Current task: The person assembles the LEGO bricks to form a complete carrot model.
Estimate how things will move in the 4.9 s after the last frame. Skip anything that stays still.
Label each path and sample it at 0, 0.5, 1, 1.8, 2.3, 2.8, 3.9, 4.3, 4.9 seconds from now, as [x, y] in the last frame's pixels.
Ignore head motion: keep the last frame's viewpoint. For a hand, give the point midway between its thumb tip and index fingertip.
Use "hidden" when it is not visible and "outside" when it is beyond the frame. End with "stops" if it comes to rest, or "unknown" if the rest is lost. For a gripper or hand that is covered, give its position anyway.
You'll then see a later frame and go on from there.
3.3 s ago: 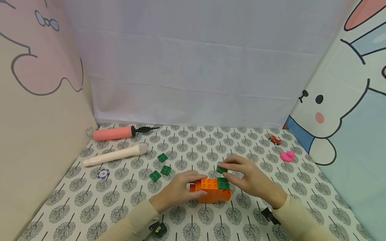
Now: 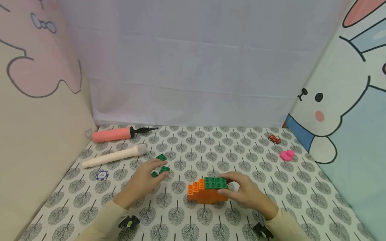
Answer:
green square LEGO brick: [154, 175] [154, 176] [169, 171] [198, 182] stops
green square LEGO brick: [165, 170] [165, 170] [165, 170] [165, 170] [165, 170] [165, 170] [164, 171] [162, 172] [182, 174]
left hand: [168, 168] [155, 177] [170, 172] [199, 184] [200, 184] [200, 185] [166, 171] [163, 173] [183, 176]

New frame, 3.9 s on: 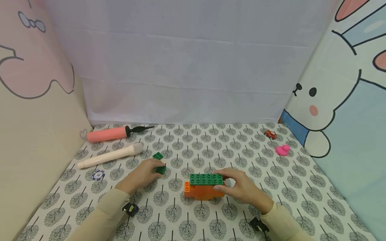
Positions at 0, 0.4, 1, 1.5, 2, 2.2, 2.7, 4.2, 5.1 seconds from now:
green square LEGO brick: [161, 169] [159, 171] [178, 172] [187, 178] stops
left hand: [163, 170] [160, 171] [179, 174] [188, 179] [190, 180] [191, 180] [191, 181] [191, 180] [159, 155]

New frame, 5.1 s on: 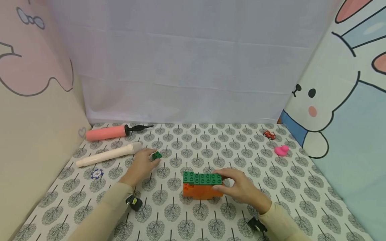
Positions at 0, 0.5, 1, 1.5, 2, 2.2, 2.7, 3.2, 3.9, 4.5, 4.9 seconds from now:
green square LEGO brick: [157, 155] [157, 155] [157, 157] [174, 160] [186, 161] [190, 160] [209, 170] [221, 180] stops
left hand: [158, 155] [157, 158] [158, 158] [174, 160] [186, 161] [190, 160] [210, 170] [221, 178] [221, 182] stops
right hand: [211, 182] [211, 182] [211, 182] [211, 182] [211, 182] [213, 183] [215, 194] stops

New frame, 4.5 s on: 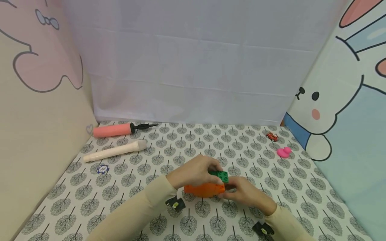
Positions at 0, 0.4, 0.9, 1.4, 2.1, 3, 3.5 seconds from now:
green square LEGO brick: hidden hidden hidden [207, 176] [207, 176] [204, 166] [203, 167]
green square LEGO brick: hidden hidden hidden [199, 176] [198, 175] [197, 166] [197, 167]
green square LEGO brick: hidden hidden hidden [191, 174] [190, 172] [191, 164] [191, 166]
green square LEGO brick: [223, 176] [223, 176] [223, 176] [223, 176] [223, 175] [216, 165] [215, 167]
left hand: [222, 180] [220, 180] [220, 179] [195, 176] [188, 188] [188, 186] [187, 189]

